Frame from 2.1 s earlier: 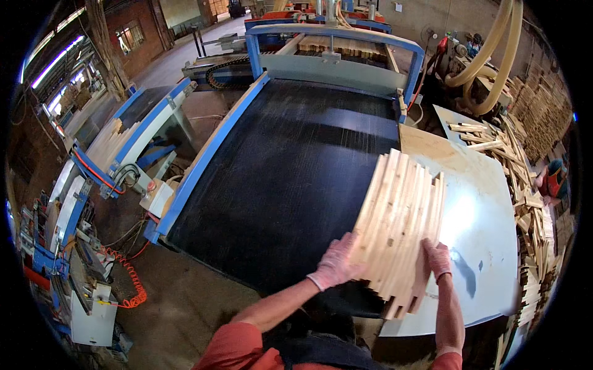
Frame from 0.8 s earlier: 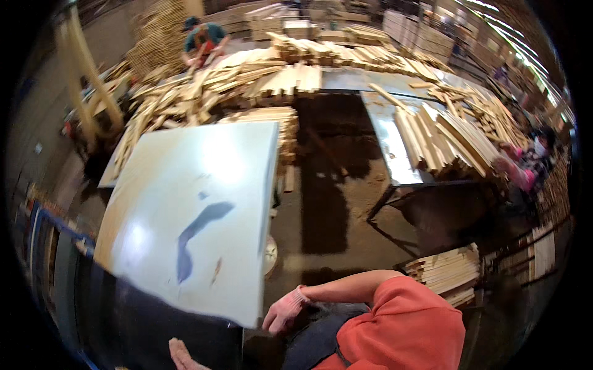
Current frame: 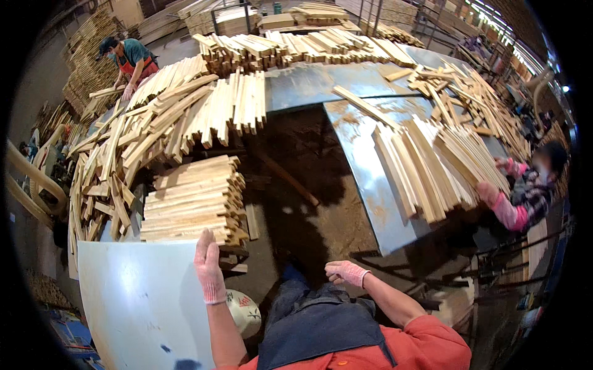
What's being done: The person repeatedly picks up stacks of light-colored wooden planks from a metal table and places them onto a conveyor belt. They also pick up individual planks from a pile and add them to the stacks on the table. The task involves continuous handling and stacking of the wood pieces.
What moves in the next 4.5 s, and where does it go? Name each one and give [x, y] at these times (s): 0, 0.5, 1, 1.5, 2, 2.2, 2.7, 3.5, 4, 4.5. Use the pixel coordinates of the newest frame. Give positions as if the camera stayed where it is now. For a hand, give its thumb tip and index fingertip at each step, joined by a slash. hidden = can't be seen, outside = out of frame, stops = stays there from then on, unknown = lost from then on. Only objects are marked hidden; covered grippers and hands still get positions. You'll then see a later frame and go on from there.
wide stack of uneven wooden planks: [232, 106] [232, 106] [232, 106] [238, 103] [239, 107] [241, 104] [250, 109] [186, 116] [187, 304] [180, 369]
left hand: [212, 245]/[207, 231] [197, 149]/[185, 153] [191, 152]/[183, 159] [204, 120]/[200, 125] [207, 118]/[202, 126] [211, 111]/[210, 117] [219, 123]/[216, 127] [166, 147]/[153, 152] [202, 353]/[195, 356] outside
right hand: [326, 269]/[326, 271] [286, 159]/[286, 162] [268, 110]/[276, 106] [279, 95]/[283, 93] [271, 98]/[277, 99] [273, 97]/[278, 99] [287, 99]/[287, 103] [235, 79]/[228, 83] [176, 227]/[171, 229] [153, 323]/[148, 314]

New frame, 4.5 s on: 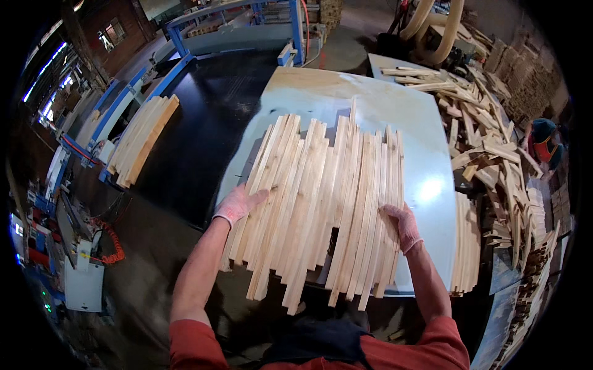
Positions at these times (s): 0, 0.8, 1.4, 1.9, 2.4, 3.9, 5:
wide stack of uneven wooden planks: [320, 205] [190, 149] [191, 152] hidden hidden hidden hidden
left hand: [270, 195]/[255, 182] [163, 149]/[151, 141] [161, 143]/[155, 138] [242, 167]/[256, 153] [363, 343]/[369, 340] outside outside
right hand: [387, 208]/[388, 196] [211, 147]/[223, 144] [211, 149]/[222, 155] [279, 277]/[276, 273] outside outside unknown

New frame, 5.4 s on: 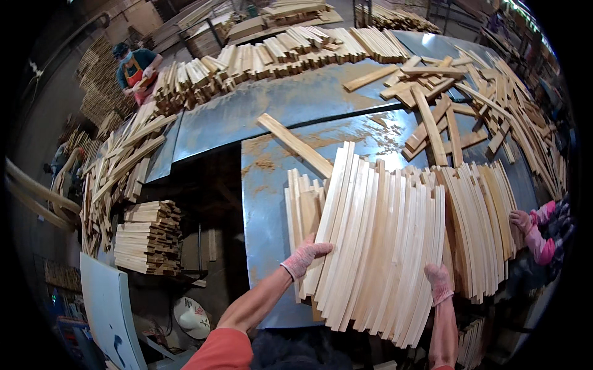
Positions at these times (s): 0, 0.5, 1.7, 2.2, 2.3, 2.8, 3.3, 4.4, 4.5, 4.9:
wide stack of pale wooden planks: [378, 248] [263, 270] [111, 338] [109, 338] [109, 339] [109, 350] stops
thin bunch of wooden planks: hidden hidden [129, 355] [131, 367] outside [98, 354] stops
left hand: [331, 246]/[327, 238] [220, 280]/[224, 263] [122, 354]/[130, 358] [125, 368]/outside outside outside unknown
right hand: [427, 264]/[425, 258] [366, 263]/[370, 265] [107, 311]/[109, 309] [108, 318]/[110, 303] [108, 318]/[109, 304] [102, 316]/[94, 300] [124, 369]/[118, 360] outside outside outside

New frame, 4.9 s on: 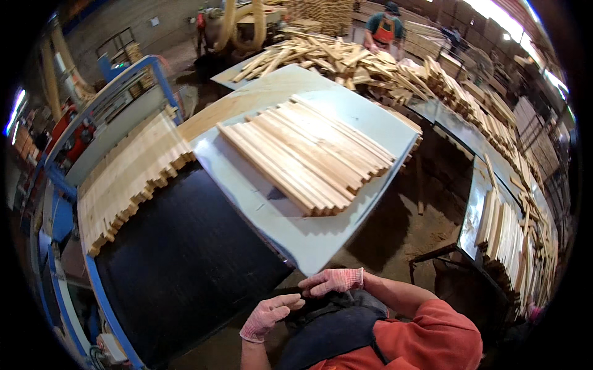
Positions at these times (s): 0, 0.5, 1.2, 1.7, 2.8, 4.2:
left hand: [288, 307]/[299, 297] [351, 249]/[355, 241] [420, 205]/[419, 206] [430, 168]/[424, 168] [438, 162]/[431, 165] [429, 161]/[427, 164]
right hand: [313, 291]/[301, 284] [377, 244]/[372, 236] [411, 271]/[408, 276] [437, 237]/[437, 238] [452, 205]/[450, 210] [452, 198]/[451, 208]

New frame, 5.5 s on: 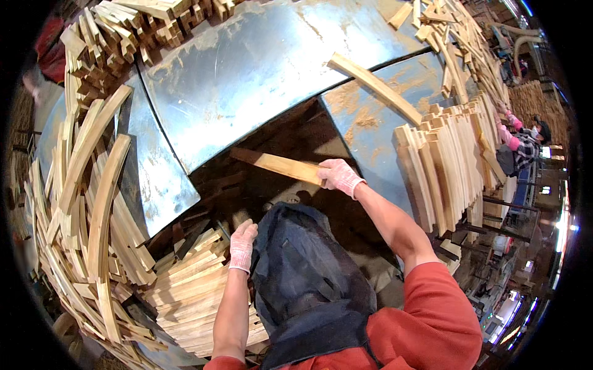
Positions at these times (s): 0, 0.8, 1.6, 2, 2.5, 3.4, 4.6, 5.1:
single tan wooden plank: [283, 166] [335, 168] [363, 108] [396, 99] [395, 98] [402, 93] stops
single pale wooden plank: [377, 86] [377, 86] [401, 47] [426, 60] [370, 74] [366, 58] stops
left hand: [254, 225]/[252, 221] [284, 226]/[274, 207] [342, 139]/[328, 124] [358, 129]/[347, 106] [333, 144]/[324, 133] [263, 181]/[259, 183] [164, 14]/[148, 27] [161, 14]/[140, 26]
right hand: [318, 175]/[320, 176] [390, 127]/[382, 131] [410, 70]/[415, 54] [426, 82]/[435, 74] [372, 87]/[380, 73] [375, 81]/[383, 67] outside outside

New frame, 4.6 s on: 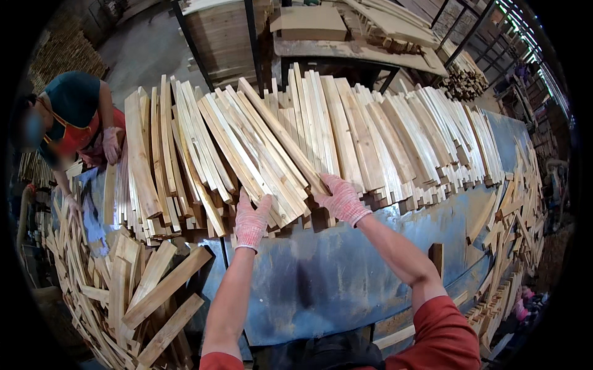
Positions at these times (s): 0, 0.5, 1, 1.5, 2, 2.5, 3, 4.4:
single pale wooden plank: [435, 261] [435, 261] [435, 261] [435, 261] [435, 261] [430, 291] [454, 275] [457, 259]
small bundle of wooden planks: [262, 153] [258, 164] [330, 259] [435, 306] [430, 304] [434, 298] [444, 278] [443, 260]
left hand: [268, 197]/[244, 188] [265, 200]/[234, 187] [298, 296]/[270, 267] [400, 329]/[389, 305] [393, 322]/[390, 311] [405, 309]/[397, 296] [432, 294]/[419, 281] [260, 205]/[237, 201]
right hand: [316, 194]/[324, 175] [282, 158]/[291, 165] [323, 265]/[329, 257] [427, 310]/[425, 304] [419, 308]/[423, 303] [430, 285]/[428, 287] [447, 274]/[455, 268] [355, 186]/[367, 170]

